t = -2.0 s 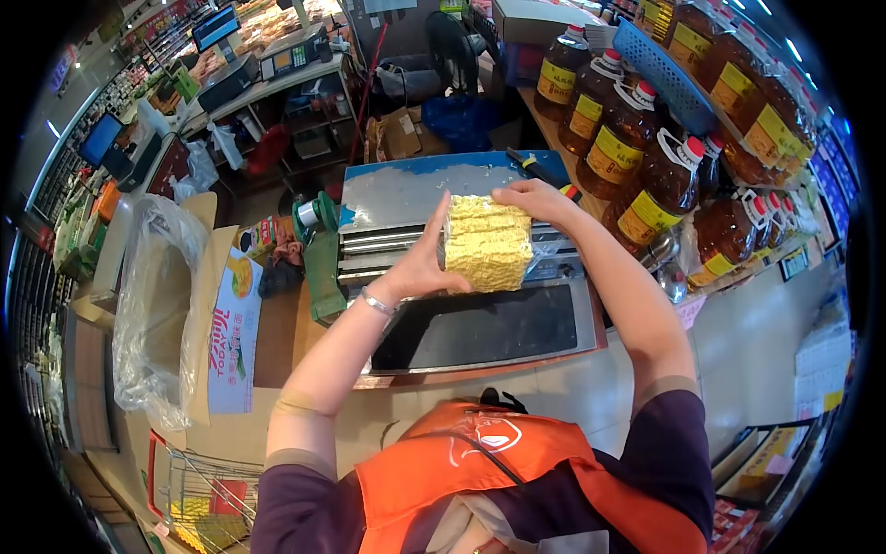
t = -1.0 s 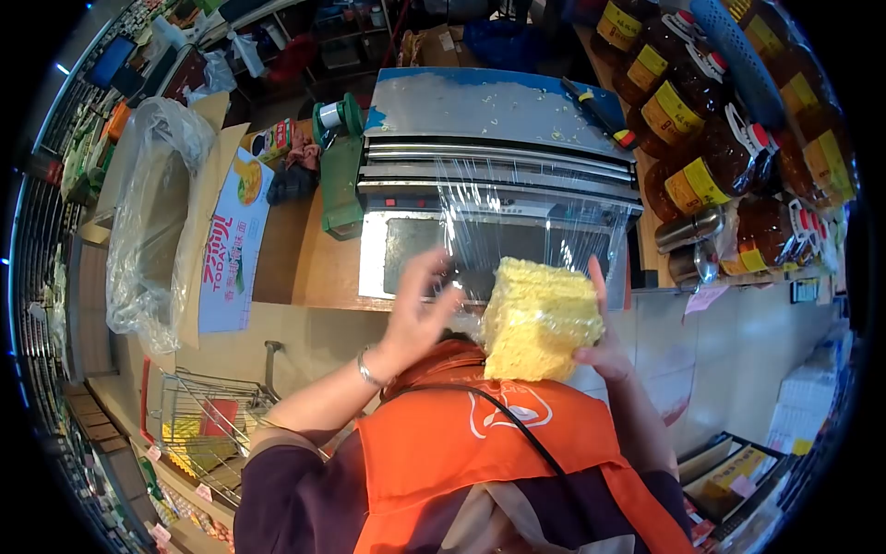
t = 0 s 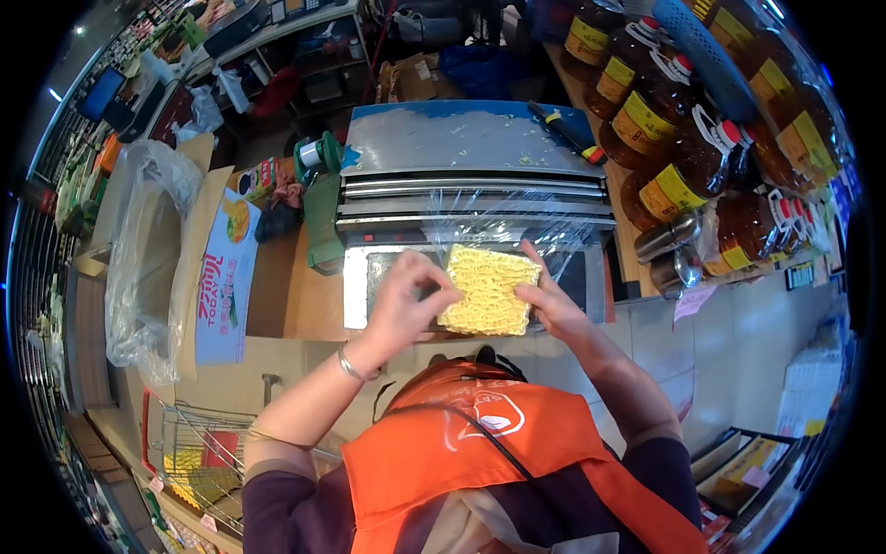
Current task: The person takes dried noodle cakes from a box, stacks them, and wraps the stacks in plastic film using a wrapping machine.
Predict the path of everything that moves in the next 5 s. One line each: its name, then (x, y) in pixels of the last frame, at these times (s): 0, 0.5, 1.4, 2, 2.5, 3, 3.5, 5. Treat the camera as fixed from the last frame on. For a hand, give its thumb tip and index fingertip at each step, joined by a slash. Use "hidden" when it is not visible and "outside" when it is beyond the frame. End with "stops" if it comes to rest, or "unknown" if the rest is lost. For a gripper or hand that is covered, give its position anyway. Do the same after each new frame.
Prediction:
stack of dried noodle cakes: (487, 291) (488, 295) (485, 337) (480, 336) (481, 331) (482, 313) (465, 303) (415, 335)
black and yellow utility knife: (569, 134) (569, 134) (453, 176) (561, 191) (583, 125) (542, 144) stops
clear plastic wrapping film: (505, 229) (521, 232) (487, 251) (494, 249) (503, 255) (521, 252) (535, 250) (399, 269)
left hand: (452, 303)/(443, 267) (451, 287)/(460, 265) (445, 334)/(455, 306) (441, 332)/(455, 309) (441, 329)/(459, 317) (433, 310)/(463, 308) (407, 291)/(456, 291) (374, 335)/(379, 309)
right hand: (515, 285)/(525, 244) (554, 174)/(551, 167) (459, 185)/(467, 173) (562, 201)/(570, 187) (588, 137)/(590, 124) (592, 294)/(597, 278) (518, 292)/(521, 267) (455, 260)/(448, 245)

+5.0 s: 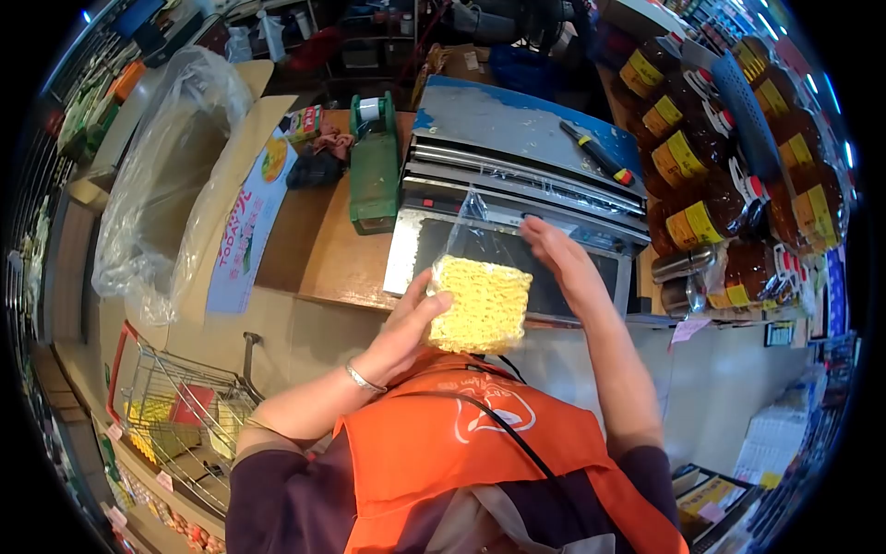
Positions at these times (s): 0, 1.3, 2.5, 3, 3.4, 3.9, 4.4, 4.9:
stack of dried noodle cakes: (479, 305) (296, 428) (231, 476) stops
left hand: (449, 297)/(438, 274) (284, 457)/(300, 418) (233, 484)/(240, 482) (130, 405)/(128, 402) (129, 360)/(120, 351) (122, 340)/(122, 332) stops
right hand: (545, 237)/(526, 224) (355, 449)/(321, 461) (243, 402)/(246, 393) (158, 198)/(161, 165) (227, 197)/(227, 147) (234, 205)/(232, 150) (232, 203)/(234, 149) (242, 199)/(227, 154)

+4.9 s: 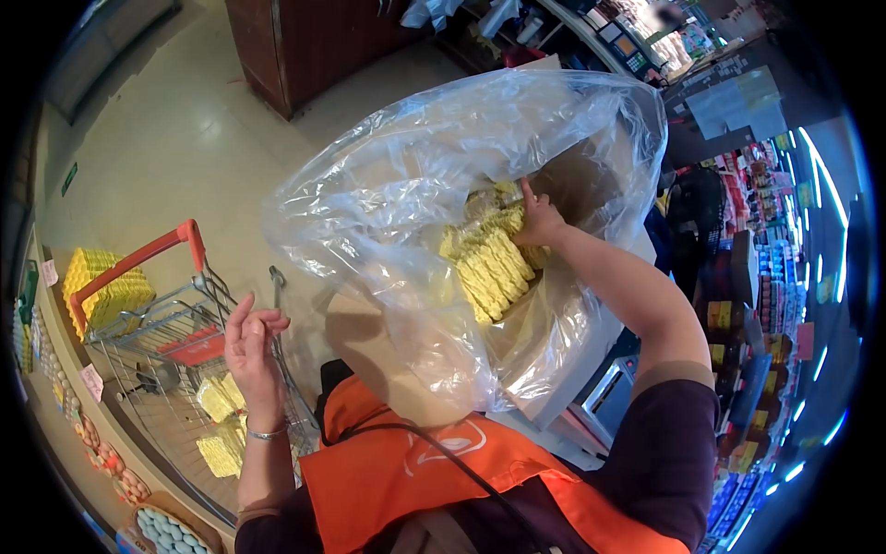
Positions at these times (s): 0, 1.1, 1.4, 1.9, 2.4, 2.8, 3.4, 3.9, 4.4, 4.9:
stack of dried noodle cakes: (526, 238) (727, 346) (701, 359) (679, 337) (677, 348) (679, 350) (676, 349) (675, 353) (675, 353) hidden
black and yellow utility knife: hidden (687, 376) (687, 376) (692, 376) (695, 388) (697, 396) hidden hidden hidden hidden
cardboard box with plastic liner: (478, 249) (478, 249) (478, 249) (478, 249) (478, 249) (478, 249) (478, 249) (478, 249) (510, 236) (476, 233)
left hand: (253, 321)/(251, 296) (744, 335)/(719, 334) (723, 350)/(711, 354) (704, 346)/(687, 313) (705, 354)/(688, 325) (706, 351)/(693, 349) (702, 353)/(690, 354) (726, 382)/(726, 359) (567, 383)/(570, 334) (551, 387)/(556, 335)
right hand: (514, 242)/(525, 175) (714, 370)/(761, 359) (694, 379)/(712, 373) (686, 383)/(700, 373) (707, 379)/(700, 368) (706, 369)/(698, 359) (703, 369)/(695, 360) (726, 371)/(728, 357) (707, 296)/(699, 289) (539, 216)/(527, 210)

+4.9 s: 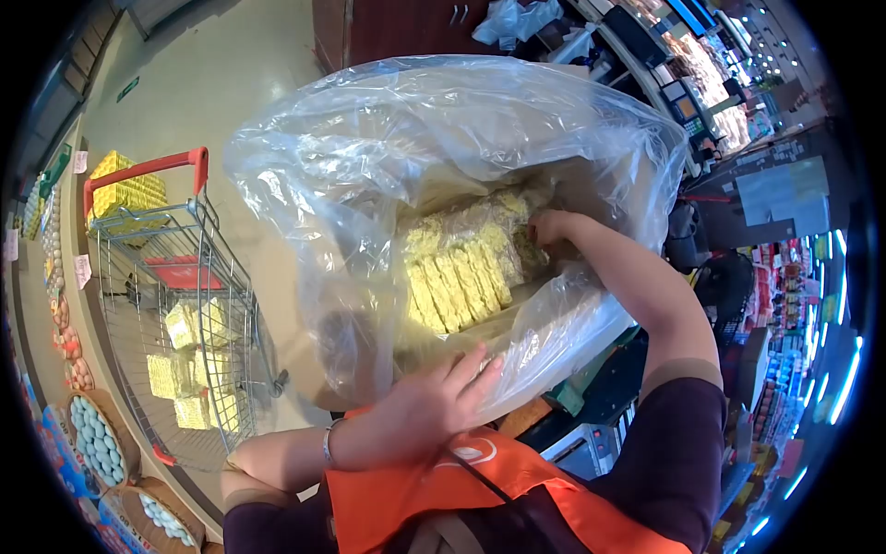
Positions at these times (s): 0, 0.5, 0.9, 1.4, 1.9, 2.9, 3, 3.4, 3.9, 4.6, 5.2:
cardboard box with plastic liner: (457, 235) (454, 233) (447, 229) (462, 234) (463, 235) (477, 241) (480, 241) (484, 229) stops
left hand: (473, 422)/(494, 362) (481, 410)/(498, 357) (479, 413)/(494, 364) (330, 199)/(322, 186) (314, 199)/(309, 199) (311, 195)/(307, 196) (310, 200)/(305, 199) (485, 259)/(501, 225) (486, 296)/(495, 279) (480, 286)/(491, 275) (487, 284)/(494, 279)
right hand: (542, 245)/(532, 237) (453, 230)/(446, 225) (464, 227)/(454, 224) (429, 242)/(417, 243) (449, 237)/(444, 240) (507, 277)/(514, 278) (500, 256)/(506, 258) (498, 260)/(491, 260) (528, 202)/(512, 189) (525, 190)/(515, 179) (493, 242)/(497, 224)

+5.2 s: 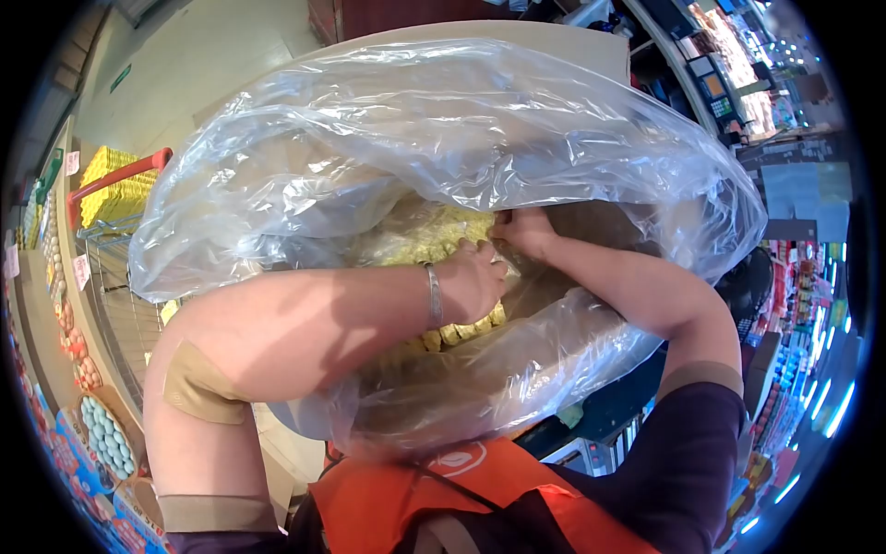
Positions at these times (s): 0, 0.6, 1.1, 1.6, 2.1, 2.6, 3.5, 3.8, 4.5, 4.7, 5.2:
handful of broken noodle pieces: hidden hidden (485, 213) (613, 252) (695, 473) (691, 498) (690, 475) (687, 480) (684, 486) hidden hidden
left hand: (478, 298)/(488, 288) (470, 303)/(489, 286) (465, 307)/(490, 291) (461, 310)/(486, 280) (569, 339)/(602, 290) (649, 500)/(690, 486) (653, 487)/(692, 462) (659, 483)/(688, 461) (687, 458)/(691, 456) (686, 462)/(696, 456) (666, 485)/(679, 477)
right hand: (491, 238)/(498, 216) (467, 222)/(461, 209) (505, 151)/(481, 166) (613, 206)/(615, 238) (710, 464)/(703, 468) (703, 492)/(697, 497) (707, 471)/(699, 474) (705, 477)/(697, 478) (699, 484)/(691, 484) (692, 493)/(694, 484) (665, 500)/(674, 490)

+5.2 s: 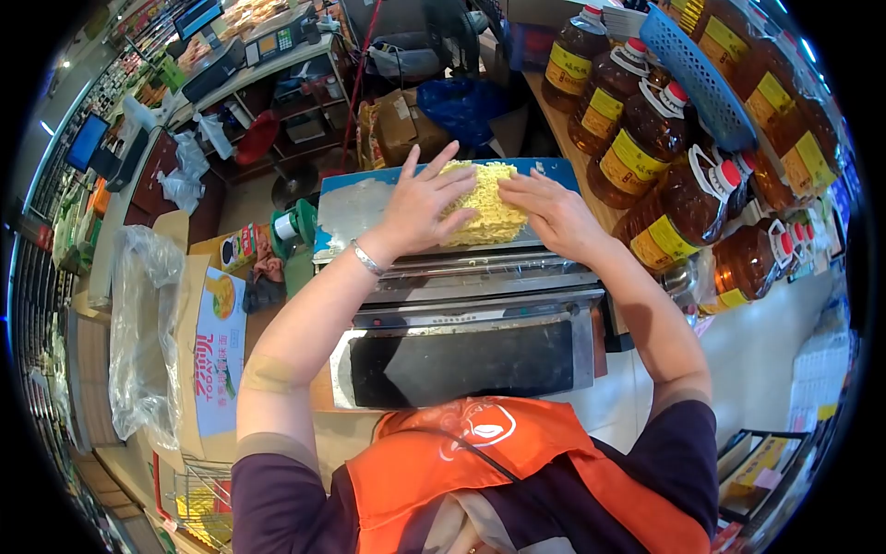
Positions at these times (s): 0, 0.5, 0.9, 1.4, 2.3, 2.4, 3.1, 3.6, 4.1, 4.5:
cardboard box with plastic liner: (166, 335) (166, 335) (166, 335) (166, 335) (166, 335) (166, 335) (175, 362) (176, 371) (184, 368) (194, 368)
single dried noodle cake: hidden hidden hidden hidden hidden hidden (152, 371) (193, 353) (202, 341) (193, 339)
left hand: (472, 213)/(475, 182) (464, 224)/(468, 176) (394, 212)/(391, 198) (419, 194)/(416, 177) (457, 195)/(449, 189) (413, 237)/(400, 236) (188, 423)/(168, 409) (185, 432)/(172, 415) (171, 428)/(172, 414) (181, 421)/(183, 414)
right hand: (532, 210)/(506, 192) (511, 183)/(496, 157) (527, 229)/(527, 219) (525, 191)/(524, 185) (519, 168)/(512, 160) (513, 161)/(502, 149) (134, 327)/(133, 328) (195, 357)/(202, 339) (205, 340)/(198, 325) (199, 333)/(184, 328)

